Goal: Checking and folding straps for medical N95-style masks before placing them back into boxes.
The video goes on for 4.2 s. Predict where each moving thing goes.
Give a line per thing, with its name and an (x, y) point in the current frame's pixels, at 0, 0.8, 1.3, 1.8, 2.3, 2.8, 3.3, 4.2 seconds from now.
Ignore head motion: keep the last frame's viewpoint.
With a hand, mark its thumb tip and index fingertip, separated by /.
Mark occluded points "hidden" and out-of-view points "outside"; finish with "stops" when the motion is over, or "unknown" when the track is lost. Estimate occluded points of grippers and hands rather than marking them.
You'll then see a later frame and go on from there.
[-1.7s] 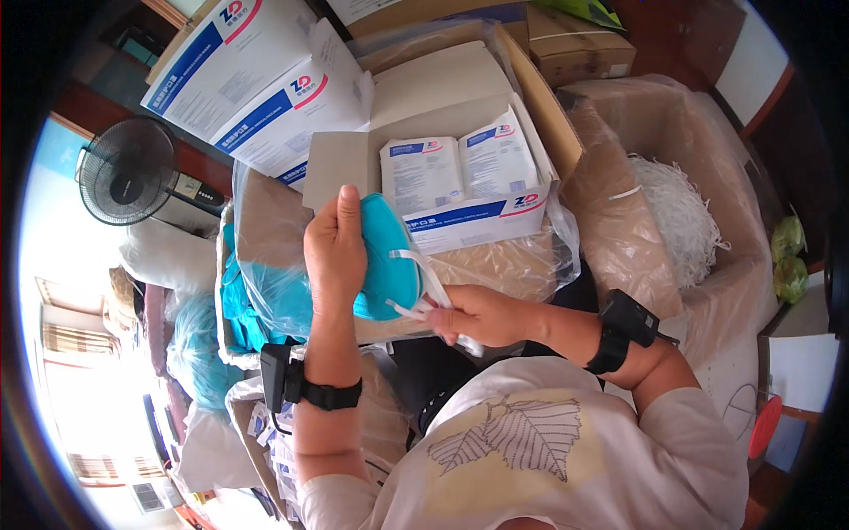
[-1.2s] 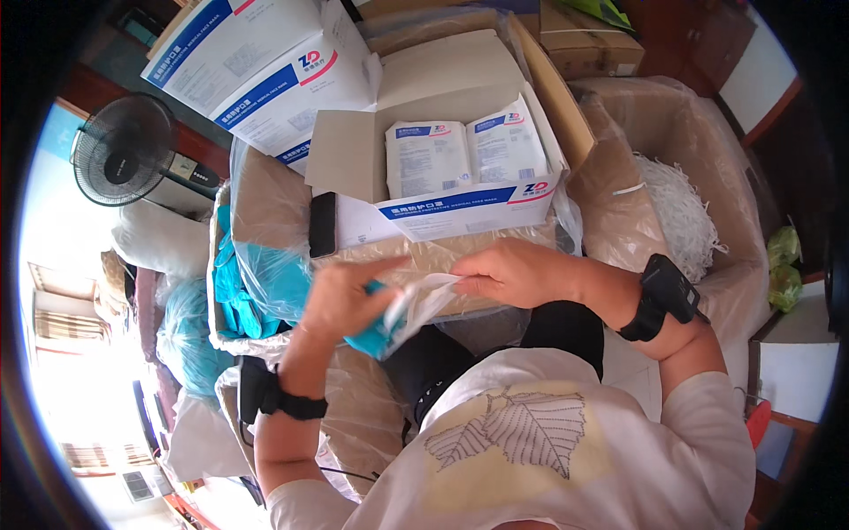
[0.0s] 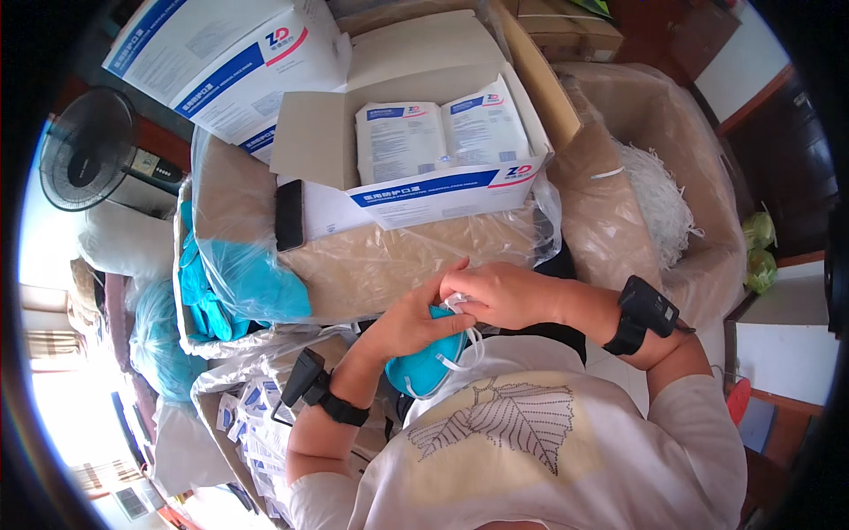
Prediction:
stack of teal masks: (424, 358) (412, 371) (404, 378) (410, 378) (422, 389) (426, 410) (433, 397) (411, 400)
bunch of white mask straps: (458, 325) (450, 317) (453, 331) (452, 328) (458, 343) (488, 376) (478, 350) (464, 359)
left hand: (470, 317)/(467, 265) (437, 317)/(439, 343) (442, 339)/(437, 353) (448, 337)/(450, 333) (458, 352)/(464, 357) (463, 392)/(452, 400) (468, 368)/(463, 377) (437, 373)/(429, 380)
right hand: (462, 310)/(450, 296) (470, 303)/(458, 312) (458, 327)/(456, 328) (456, 340)/(461, 339) (466, 347)/(474, 352) (525, 371)/(536, 377) (490, 361)/(506, 366) (586, 346)/(608, 353)

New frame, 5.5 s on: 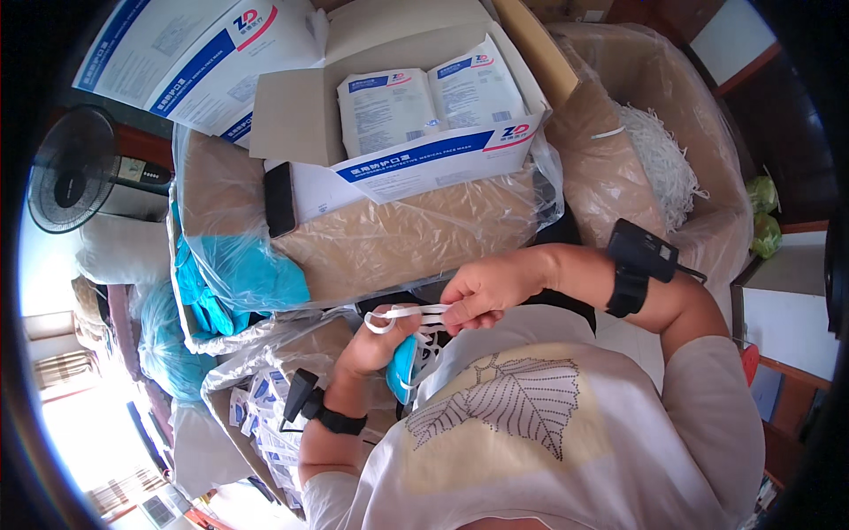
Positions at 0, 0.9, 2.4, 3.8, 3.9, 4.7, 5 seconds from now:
stack of teal masks: (403, 367) (401, 364) (369, 325) (424, 273) (431, 275) (434, 299) (400, 281)
bunch of white mask straps: (411, 317) (400, 305) (351, 283) (414, 234) (419, 234) (436, 208) (374, 234)
left hand: (418, 316)/(427, 325) (396, 305)/(411, 317) (300, 276)/(346, 243) (369, 252)/(366, 235) (388, 247)/(386, 231) (392, 238)/(406, 247) (369, 229)/(373, 245)
right hand: (446, 322)/(461, 337) (429, 322)/(430, 328) (453, 292)/(454, 287) (423, 256)/(416, 242) (422, 258)/(416, 244) (402, 229)/(409, 253) (398, 227)/(386, 212)

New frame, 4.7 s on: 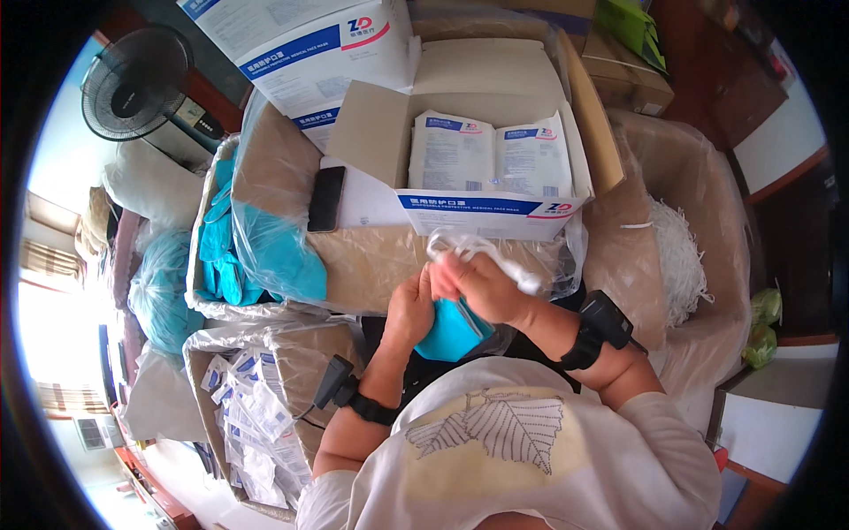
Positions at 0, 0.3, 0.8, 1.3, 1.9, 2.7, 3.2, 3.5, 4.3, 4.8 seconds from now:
stack of teal masks: (451, 331) (429, 306) (424, 322) (426, 303) (310, 291) (390, 337) (440, 336) (438, 346) (264, 270) (333, 289)
bunch of white mask straps: (480, 254) (418, 259) (468, 335) (492, 326) (548, 274) (452, 330) (480, 343) (494, 341) (686, 229) hidden
left hand: (428, 268)/(435, 280) (414, 254)/(410, 269) (426, 282)/(411, 288) (428, 264)/(417, 269) (283, 227)/(306, 255) (388, 269)/(416, 294) (449, 293)/(445, 286) (455, 306)/(445, 302) (245, 244)/(266, 237) (312, 302)/(314, 286)
right hand: (447, 263)/(445, 286) (443, 260)/(436, 244) (485, 334)/(503, 337) (504, 333)/(522, 343) (551, 285)/(545, 280) (438, 322)/(436, 301) (468, 331)/(475, 334) (469, 332)/(478, 344) (687, 248)/(684, 233) (672, 215)/(670, 210)

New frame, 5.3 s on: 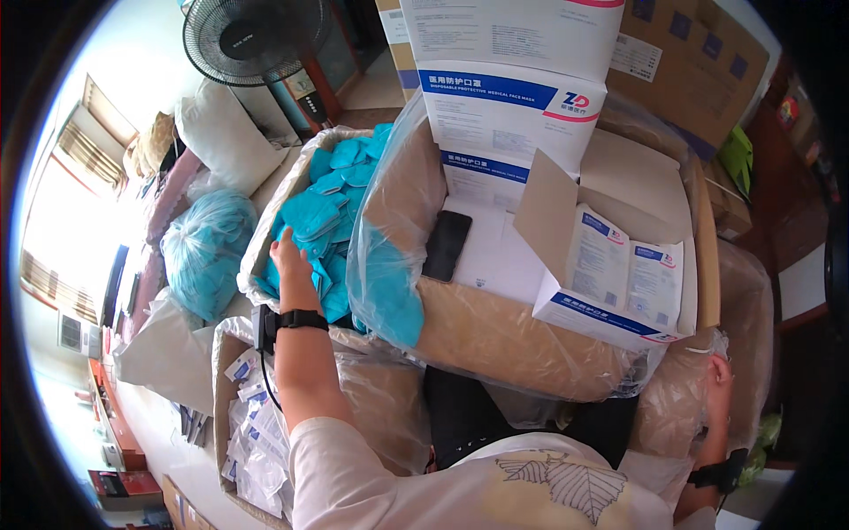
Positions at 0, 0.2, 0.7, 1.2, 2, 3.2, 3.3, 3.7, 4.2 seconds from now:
bunch of white mask packets: (598, 254) (598, 254) (582, 252) (631, 217) (565, 416) (526, 386) (534, 387) (524, 377) (534, 385)
white packet edge strip: hidden hidden hidden hidden hidden (589, 396) (619, 379) (634, 352) (628, 354)
single teal mask: hidden hidden hidden hidden hidden (550, 397) (556, 397) (567, 366) (601, 431)
left hand: (284, 230)/(277, 235) (289, 245)/(281, 241) (562, 340)/(572, 318) (573, 315)/(579, 301) (605, 401)/(599, 394) (521, 336)/(522, 334) (518, 337)/(520, 333) (493, 330)/(496, 334) (506, 359)/(511, 354)
right hand: (712, 366)/(711, 358) (726, 332)/(723, 321) (602, 256)/(610, 265) (655, 232)/(647, 233) (623, 413)/(621, 396) (593, 426)/(599, 412) (575, 420)/(580, 408) (613, 369)/(604, 365) (598, 389)/(589, 382)

